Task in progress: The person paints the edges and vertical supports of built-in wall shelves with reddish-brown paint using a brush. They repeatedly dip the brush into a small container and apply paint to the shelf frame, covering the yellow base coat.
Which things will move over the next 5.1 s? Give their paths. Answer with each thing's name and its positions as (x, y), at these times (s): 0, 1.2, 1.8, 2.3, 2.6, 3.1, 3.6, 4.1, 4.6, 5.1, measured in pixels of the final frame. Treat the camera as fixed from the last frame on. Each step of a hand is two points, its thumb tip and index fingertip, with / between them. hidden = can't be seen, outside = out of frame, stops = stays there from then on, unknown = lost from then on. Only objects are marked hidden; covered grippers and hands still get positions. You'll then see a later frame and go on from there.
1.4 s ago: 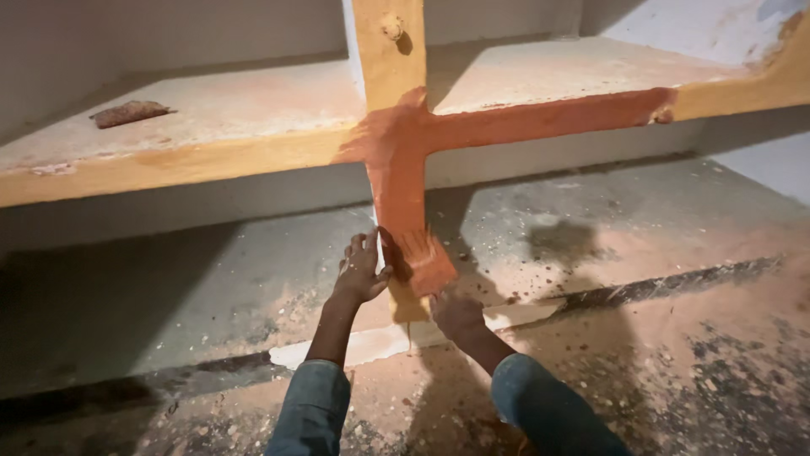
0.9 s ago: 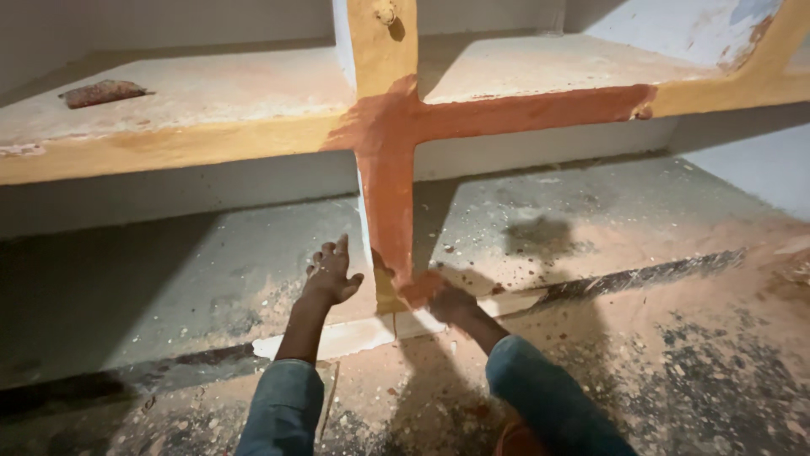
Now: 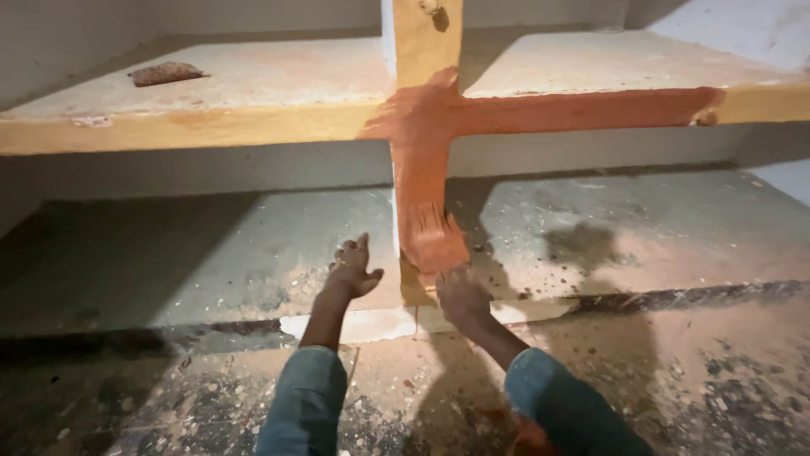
wide flat paintbrush: (443, 257) (431, 263) (462, 212) (436, 258) (435, 274) (444, 286) (465, 292) (451, 302) (425, 298) (417, 294)
left hand: (382, 275)/(362, 232) (380, 263)/(361, 228) (373, 276)/(364, 241) (380, 286)/(368, 247) (376, 309)/(374, 263) (382, 317)/(380, 269) (390, 313)/(386, 272) (384, 317)/(385, 278) (386, 313)/(384, 277) (357, 291)/(341, 266)
right hand: (446, 293)/(445, 281) (426, 265)/(434, 258) (469, 228)/(466, 242) (457, 287)/(450, 275) (454, 298)/(460, 285) (439, 292)/(438, 283) (459, 313)/(460, 299) (458, 324)/(467, 325) (417, 313)/(438, 321) (420, 320)/(428, 314)

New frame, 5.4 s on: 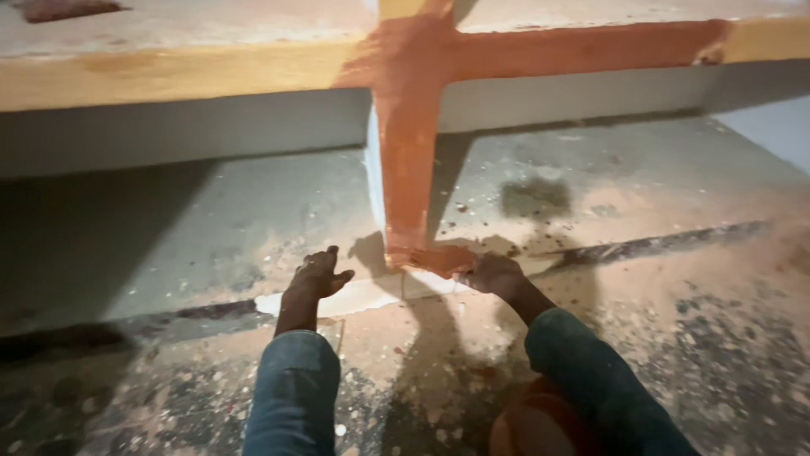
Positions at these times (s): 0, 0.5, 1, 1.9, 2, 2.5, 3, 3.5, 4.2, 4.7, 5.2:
wide flat paintbrush: (448, 262) (515, 281) (427, 288) (454, 285) (479, 281) (474, 293) (377, 316) (522, 292) (346, 324) (489, 293) (405, 306)
left hand: (351, 275)/(334, 250) (361, 283)/(349, 259) (338, 258)/(326, 238) (356, 279)/(354, 256) (350, 282)/(345, 264) (351, 281)/(351, 264) (365, 282)/(364, 265) (379, 286)/(377, 265) (349, 283)/(344, 272) (367, 280)/(363, 262) (356, 288)/(353, 269)
right hand: (456, 277)/(469, 270) (501, 277)/(485, 263) (417, 294)/(424, 302) (447, 298)/(451, 303) (459, 297)/(463, 302) (448, 304)/(454, 306) (386, 327)/(396, 322) (503, 295)/(509, 297) (343, 339)/(349, 341) (466, 312)/(472, 314) (403, 335)/(410, 334)

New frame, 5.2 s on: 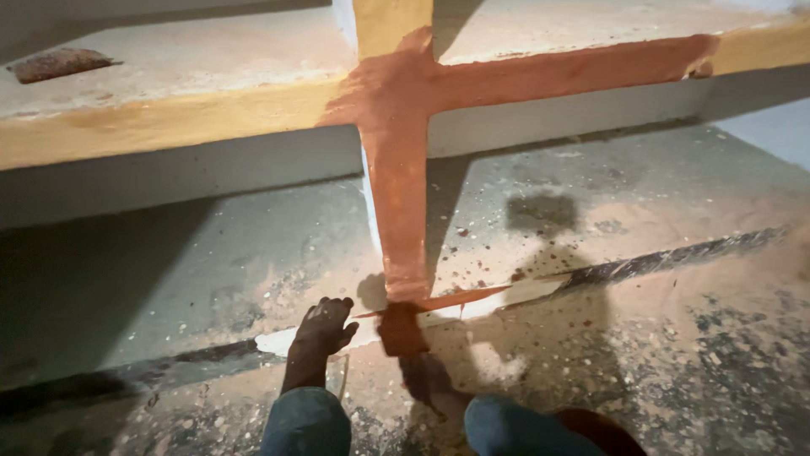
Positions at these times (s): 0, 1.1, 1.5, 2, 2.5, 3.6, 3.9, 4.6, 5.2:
wide flat paintbrush: (405, 342) (494, 322) (337, 402) (461, 395) outside outside outside outside outside
small round paint container: (595, 437) (595, 437) (595, 437) (595, 437) (595, 437) outside outside (699, 454) outside
left hand: (353, 327)/(349, 307) (341, 338)/(333, 304) (340, 339)/(337, 319) (435, 301)/(435, 295) (523, 390)/(524, 369) outside/(549, 419) outside/(553, 415) outside/(574, 429) outside/(541, 445)
right hand: (404, 374)/(412, 371) (488, 338)/(485, 330) (366, 418)/(360, 404) (499, 414)/(492, 390) outside outside outside outside outside

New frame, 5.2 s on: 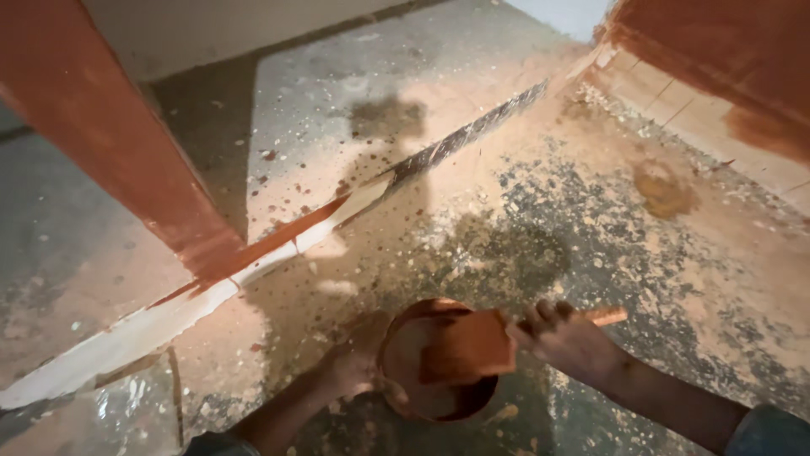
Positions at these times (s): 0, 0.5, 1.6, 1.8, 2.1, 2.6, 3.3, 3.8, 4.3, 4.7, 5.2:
wide flat paintbrush: (496, 339) (561, 362) (471, 354) (453, 343) (436, 316) (459, 226) (387, 215) (401, 195) (372, 221) (343, 241) (435, 199)
small round paint container: (438, 364) (439, 376) (424, 370) (388, 368) (297, 365) (308, 271) stops
left hand: (392, 407)/(393, 342) (404, 405)/(403, 326) (389, 333)/(372, 338) (358, 326)/(339, 327) (298, 312)/(281, 314) (273, 269)/(252, 258) (275, 274)/(275, 247) (253, 292)/(266, 262) (250, 256)/(255, 228) (259, 252)/(262, 231) (249, 253)/(264, 231)
right hand: (554, 331)/(512, 313) (618, 356)/(581, 335) (515, 362)/(501, 329) (501, 345)/(483, 317) (489, 298)/(452, 287) (492, 241)/(493, 238) (400, 223)/(401, 218) (407, 215)/(412, 217) (376, 250)/(382, 251) (363, 261)/(369, 256) (425, 219)/(429, 223)

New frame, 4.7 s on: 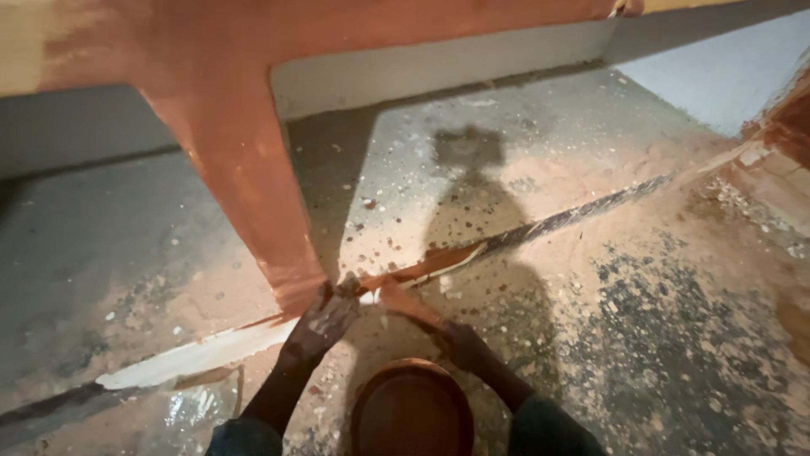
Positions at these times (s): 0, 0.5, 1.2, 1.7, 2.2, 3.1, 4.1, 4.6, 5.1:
wide flat paintbrush: (421, 312) (523, 289) (468, 291) (431, 306) (381, 332) (436, 306) (443, 297) (412, 306) (349, 337)
left hand: (345, 311)/(354, 292) (337, 311)/(356, 293) (302, 329)/(328, 305) (298, 344)/(331, 330) (295, 348)/(330, 332) (291, 345)/(321, 332) (294, 356)/(326, 338) (306, 350)/(336, 334) (287, 400)/(292, 376)
right hand: (437, 338)/(443, 334) (508, 308)/(512, 312) (457, 318)/(463, 324) (435, 306)/(428, 323) (406, 345)/(408, 337) (431, 323)/(442, 331) (454, 304)/(457, 301) (412, 315)/(423, 310) (350, 345)/(352, 348)

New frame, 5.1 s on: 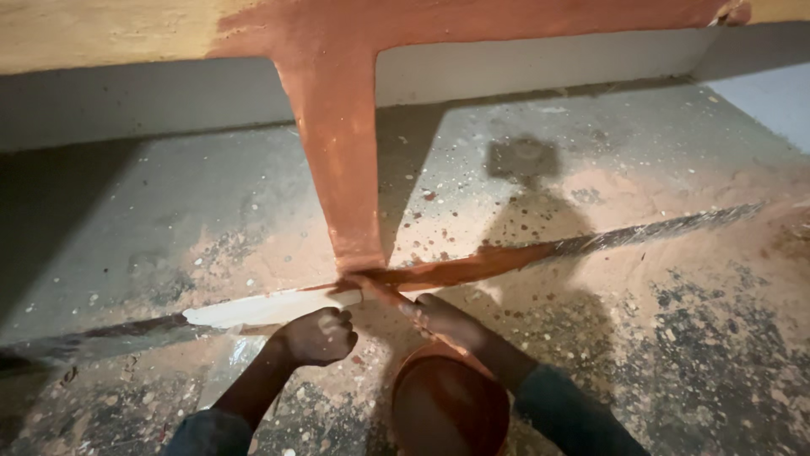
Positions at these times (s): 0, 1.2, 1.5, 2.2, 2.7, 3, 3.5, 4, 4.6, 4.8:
wide flat paintbrush: (402, 304) (391, 343) (380, 308) (288, 350) (403, 316) (353, 324) (214, 349) (354, 320) (292, 341) (245, 371)
left hand: (341, 349)/(347, 330) (367, 380)/(374, 361) (374, 339)/(381, 308) (295, 367)/(296, 385) (385, 361)/(386, 354) (351, 334)/(345, 360) (225, 356)/(237, 373) (351, 355)/(351, 342) (302, 378)/(292, 363) (275, 399)/(255, 395)
right hand: (404, 310)/(404, 316) (411, 286)/(415, 274) (438, 286)/(444, 281) (438, 278)/(441, 279) (439, 285)/(444, 283) (429, 295)/(435, 292) (425, 296)/(433, 291) (418, 302)/(428, 279) (440, 307)/(441, 293) (436, 306)/(444, 292)

